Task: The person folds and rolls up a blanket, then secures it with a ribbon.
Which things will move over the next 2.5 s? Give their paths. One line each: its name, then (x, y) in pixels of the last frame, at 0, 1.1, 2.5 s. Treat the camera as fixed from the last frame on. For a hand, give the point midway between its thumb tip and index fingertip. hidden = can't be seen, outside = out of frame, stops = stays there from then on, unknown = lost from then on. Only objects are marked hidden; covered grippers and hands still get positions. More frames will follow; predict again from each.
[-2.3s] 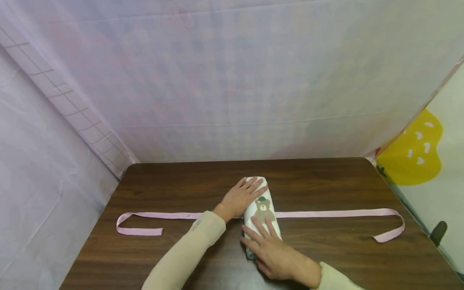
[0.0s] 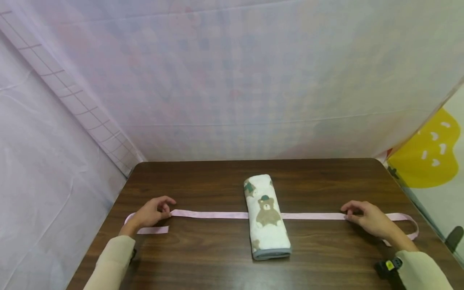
pink satin ribbon: (283, 216) (284, 213) (245, 212)
right hand: (346, 212) (348, 199) (320, 168)

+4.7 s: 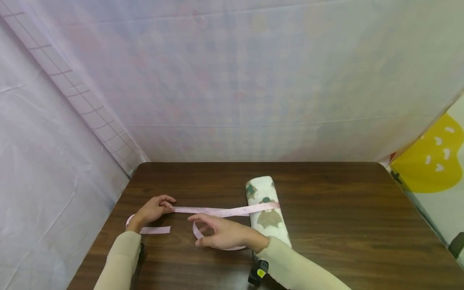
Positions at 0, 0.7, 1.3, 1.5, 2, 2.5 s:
pink satin ribbon: (251, 209) (255, 211) (263, 208) (265, 207) (269, 206) hidden
left hand: (184, 204) (183, 204) (186, 196) (194, 191) (214, 189) unknown
right hand: (198, 229) (206, 240) (221, 225) (222, 215) (222, 194) unknown

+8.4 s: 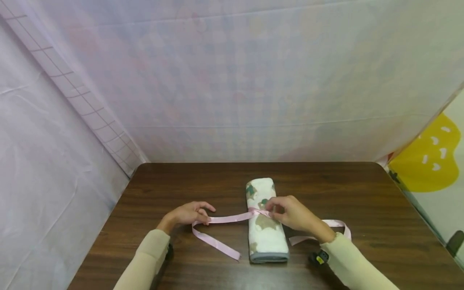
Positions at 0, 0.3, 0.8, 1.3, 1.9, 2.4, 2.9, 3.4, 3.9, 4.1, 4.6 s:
right hand: (274, 211) (273, 209) (274, 201) (277, 201) (280, 196) (287, 195) (292, 193) (299, 188) (308, 187) (310, 188) (316, 187)

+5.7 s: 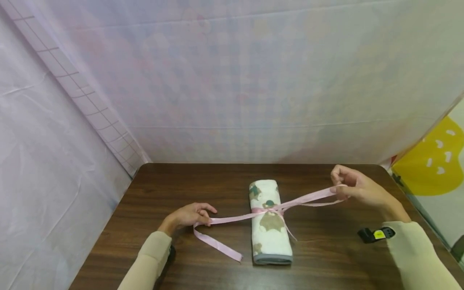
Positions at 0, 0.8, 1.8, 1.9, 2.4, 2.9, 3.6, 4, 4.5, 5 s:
left hand: (221, 215) (221, 216) (220, 214) (219, 213) (214, 211) (208, 212) (210, 212) (234, 209) (244, 216) (251, 218)
right hand: (338, 186) (344, 192) (356, 204) (356, 208) (355, 218) (356, 220) stops

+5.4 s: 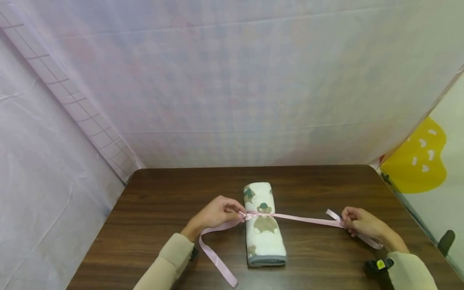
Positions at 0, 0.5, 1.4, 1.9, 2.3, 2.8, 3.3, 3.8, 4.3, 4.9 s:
pink satin ribbon: (261, 214) (261, 214) (260, 214) (260, 214) (259, 214) (258, 213) (250, 212) (252, 211) stops
left hand: (250, 213) (251, 207) (254, 204) (253, 204) (253, 204) (257, 200) (259, 196) (252, 189) (243, 191) (234, 190)
right hand: (345, 221) (343, 216) (293, 177) (264, 168) (253, 180) (261, 195) (259, 200) (261, 197) (262, 196) (267, 191)

